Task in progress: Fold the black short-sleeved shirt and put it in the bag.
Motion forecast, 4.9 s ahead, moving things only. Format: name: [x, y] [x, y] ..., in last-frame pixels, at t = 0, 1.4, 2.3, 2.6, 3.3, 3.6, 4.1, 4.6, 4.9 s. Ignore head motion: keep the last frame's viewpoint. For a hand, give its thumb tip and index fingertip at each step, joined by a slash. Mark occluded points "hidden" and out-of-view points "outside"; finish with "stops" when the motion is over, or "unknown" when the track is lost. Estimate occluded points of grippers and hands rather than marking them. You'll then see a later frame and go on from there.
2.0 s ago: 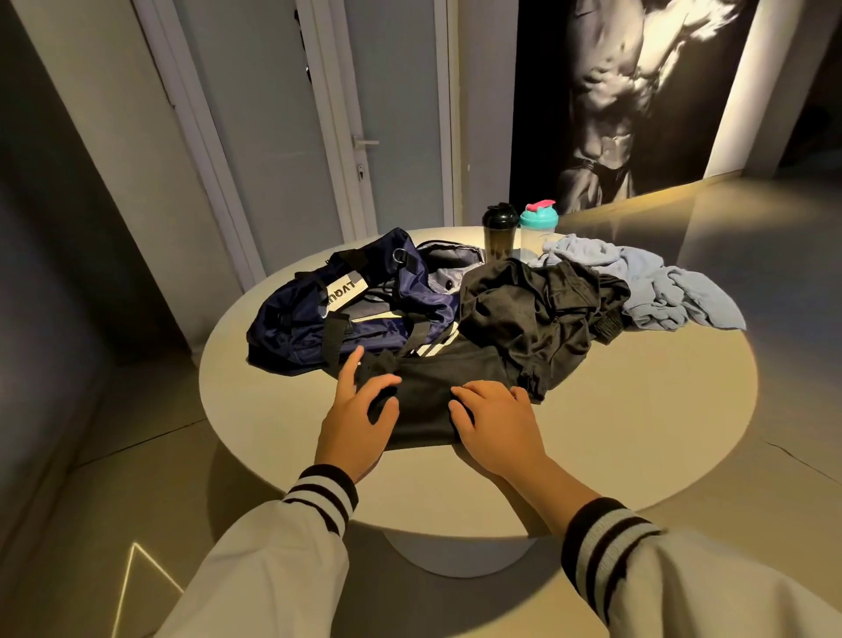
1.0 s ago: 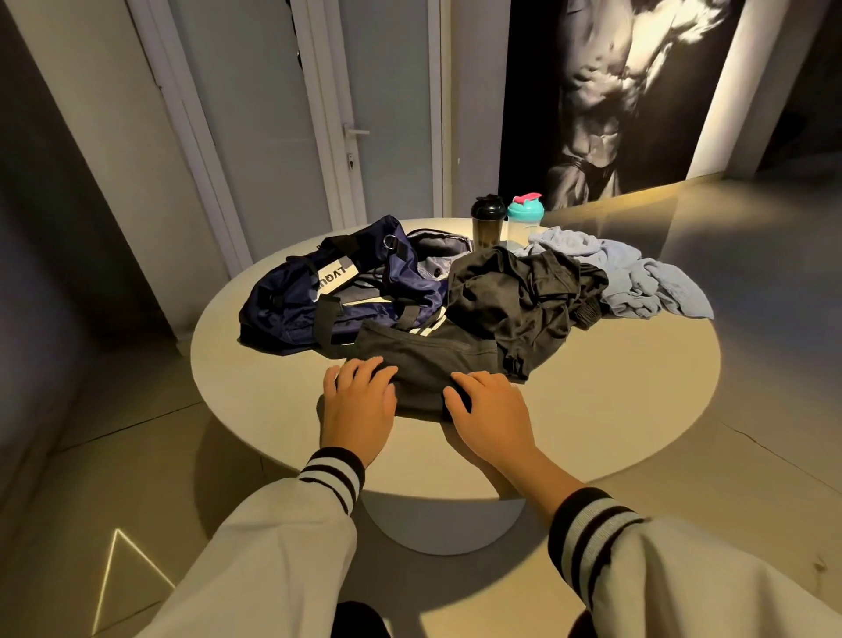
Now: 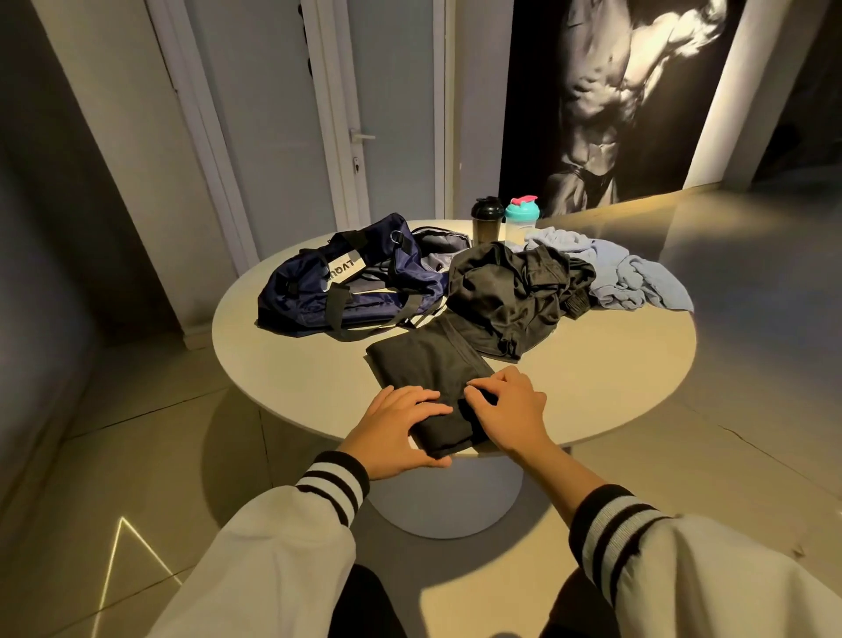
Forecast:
black short-sleeved shirt: [434, 379] [438, 353] [440, 368] [440, 369] [434, 356] [407, 298] [352, 252] [340, 262] [354, 265]
navy duffel bag: [355, 280] [355, 280] [355, 280] [355, 280] [355, 280] [355, 280] [355, 280] [365, 284] [361, 299]
left hand: [450, 452]/[449, 402] [418, 338]/[395, 315] [411, 354]/[391, 337] [416, 353]/[407, 331] [432, 345]/[421, 313] [403, 288]/[392, 262] [347, 246]/[341, 225] [334, 258]/[334, 243] [349, 261]/[348, 252]
right hand: [471, 382]/[464, 383] [456, 351]/[456, 343] [464, 350]/[472, 354] [457, 353]/[465, 349] [449, 342]/[447, 321] [422, 286]/[422, 267] [381, 239]/[375, 239] [380, 264]/[377, 265] [368, 263]/[375, 275]

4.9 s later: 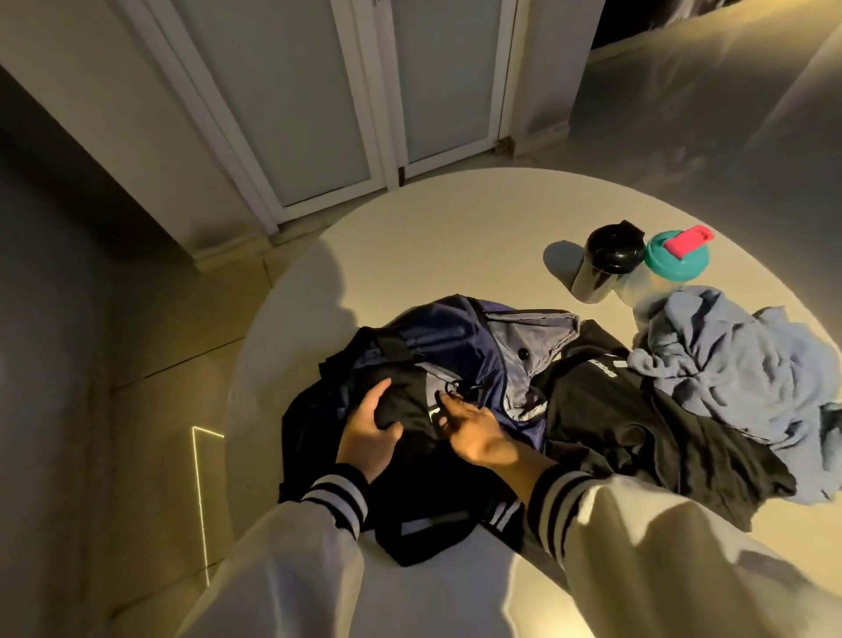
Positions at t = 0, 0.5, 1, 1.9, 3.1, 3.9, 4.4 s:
black short-sleeved shirt: [405, 428] [403, 414] [443, 422] [472, 433] [496, 451] [499, 453] hidden
navy duffel bag: [410, 395] [414, 409] [400, 414] [414, 423] [420, 432] [418, 438] [367, 426]
left hand: [398, 425]/[393, 383] [389, 409]/[377, 368] [440, 445]/[436, 400] [461, 426]/[458, 393] [498, 446]/[491, 421] [507, 460]/[497, 429] [414, 413]/[427, 410]
right hand: [426, 412]/[433, 395] [460, 470]/[462, 491] [475, 435]/[488, 388] [541, 451]/[521, 395] [567, 482]/[537, 413] [536, 491]/[531, 420] [464, 439]/[460, 389]

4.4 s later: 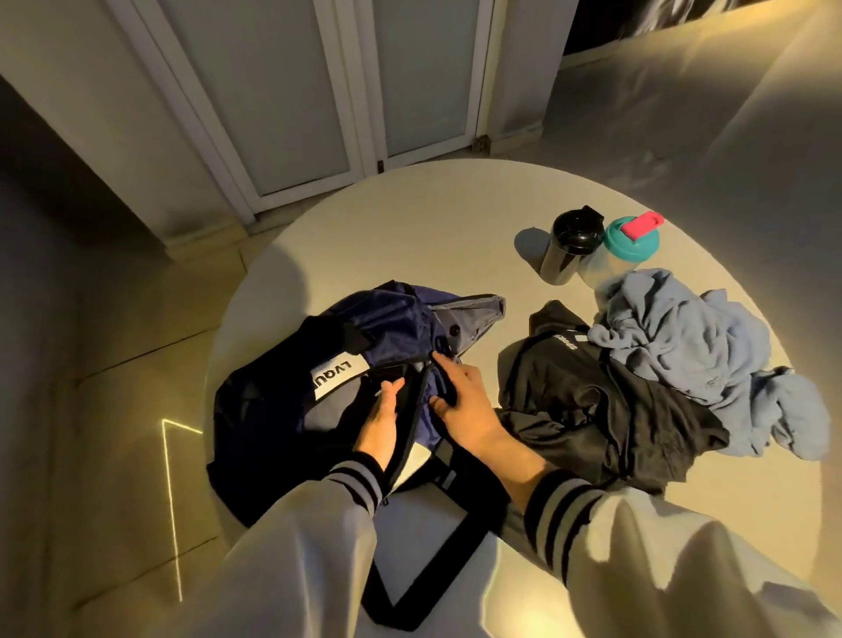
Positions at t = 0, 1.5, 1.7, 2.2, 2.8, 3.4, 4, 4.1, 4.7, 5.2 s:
navy duffel bag: [345, 395] [344, 415] stops
black shorts with white stripes: [559, 428] [518, 467] [530, 475] [541, 568] [561, 598] [549, 591] [545, 612] [543, 614] outside outside
left hand: [390, 376]/[402, 378] [495, 476]/[480, 437] [523, 507]/[514, 472] outside outside [551, 632]/[527, 567] outside/[523, 605] outside/[520, 584] outside outside
right hand: [437, 402]/[434, 357] [536, 504]/[537, 479] [552, 514]/[539, 499] [593, 621]/[592, 574] [600, 626]/[603, 586] outside/[568, 624] outside/[585, 630] outside/[580, 634] outside outside

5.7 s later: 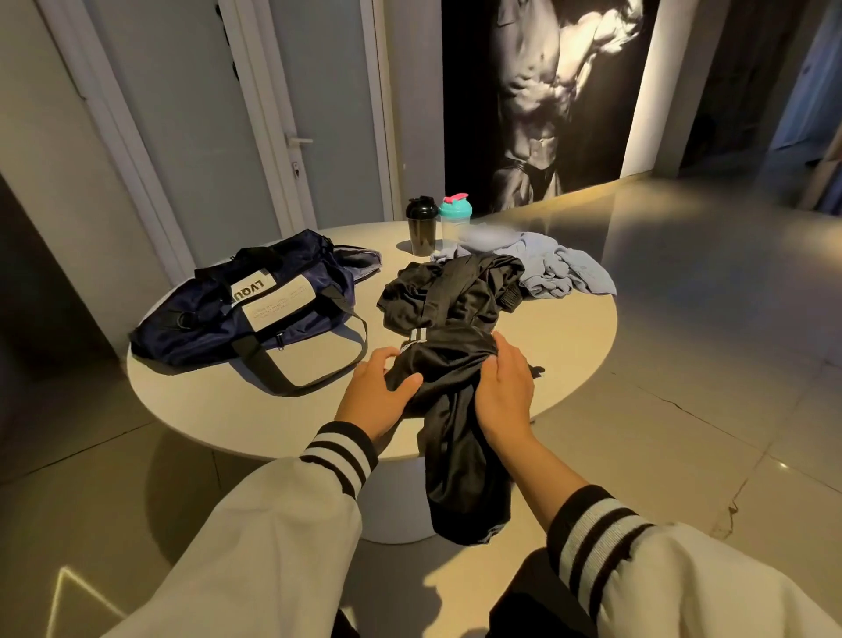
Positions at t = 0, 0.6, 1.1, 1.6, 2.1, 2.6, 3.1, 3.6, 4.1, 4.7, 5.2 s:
black shorts with white stripes: [454, 408] [466, 415] [470, 406] [452, 436] [426, 440] [415, 454] [411, 470] [416, 482] [405, 493] [407, 491] [407, 469]
left hand: [416, 375]/[399, 356] [439, 368]/[427, 346] [422, 330]/[426, 333] [426, 375]/[414, 360] [371, 356]/[372, 333] [386, 357]/[401, 349] [392, 363]/[405, 354] [384, 399]/[373, 384] [377, 376]/[385, 368] [351, 367]/[353, 363] [343, 365]/[377, 335]
right hand: [494, 353]/[492, 333] [502, 353]/[493, 361] [451, 366]/[441, 347] [449, 347]/[441, 336] [440, 383]/[449, 391] [438, 376]/[445, 362] [424, 375]/[419, 377] [459, 379]/[436, 374] [471, 386]/[438, 369] [452, 345]/[422, 323] [448, 351]/[421, 330]

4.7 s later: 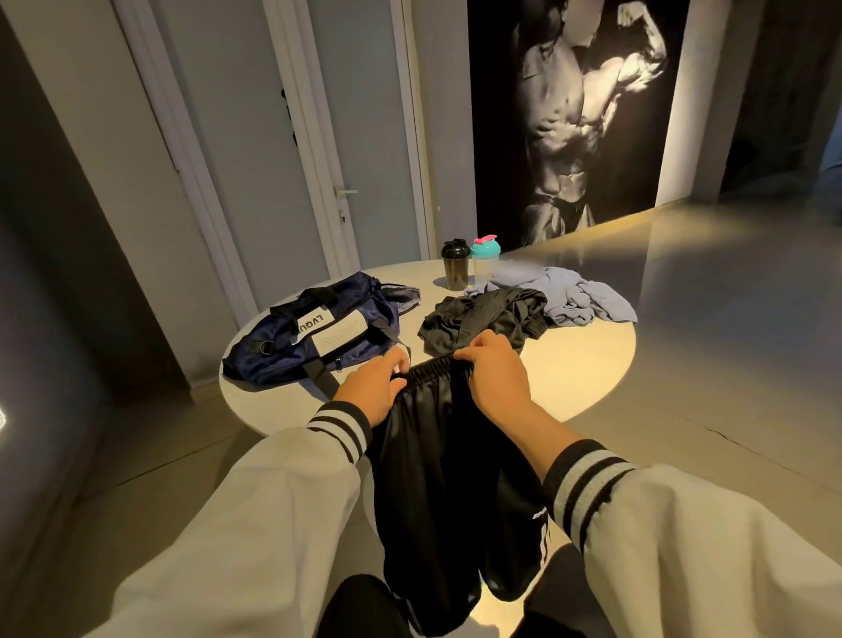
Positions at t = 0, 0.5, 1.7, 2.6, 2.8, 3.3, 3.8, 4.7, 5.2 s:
black shorts with white stripes: [447, 480] [447, 466] [444, 473] [476, 477] [474, 473] [461, 476] [459, 474] [449, 456] [476, 470]
left hand: [402, 381]/[403, 377] [395, 381]/[420, 357] [415, 387]/[421, 356] [467, 360]/[465, 341] [462, 363]/[460, 337] [442, 354]/[435, 352] [440, 342]/[441, 330] [415, 347]/[421, 340] [420, 377]/[451, 380]
right hand: [481, 363]/[457, 346] [478, 370]/[456, 353] [429, 378]/[418, 352] [483, 354]/[479, 335] [479, 354]/[473, 336] [453, 353]/[451, 337] [454, 351]/[445, 333] [480, 349]/[476, 330] [489, 369]/[482, 352]

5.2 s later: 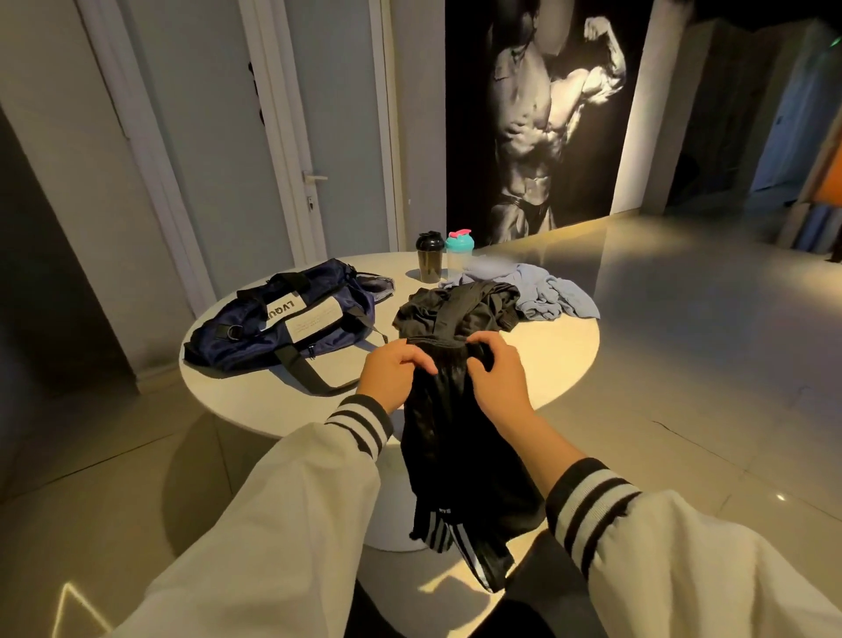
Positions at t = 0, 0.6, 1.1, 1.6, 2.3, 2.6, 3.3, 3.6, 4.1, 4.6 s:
black shorts with white stripes: [458, 454] [439, 449] [439, 424] [436, 405] [435, 431] [432, 444] [433, 434] [421, 373] [423, 332] [435, 354]
left hand: [404, 362]/[435, 366] [392, 363]/[417, 328] [407, 315]/[398, 295] [394, 311]/[410, 297] [391, 354]/[405, 340] [391, 368]/[401, 350] [392, 351]/[393, 344] [385, 295]/[394, 278] [384, 273]/[396, 259] [367, 377]/[383, 365]
right hand: [472, 356]/[466, 338] [478, 327]/[471, 309] [464, 315]/[458, 298] [447, 302]/[445, 293] [447, 359]/[445, 346] [439, 370]/[440, 357] [433, 342]/[438, 339] [436, 287]/[437, 282] [438, 267]/[433, 250] [425, 375]/[417, 361]

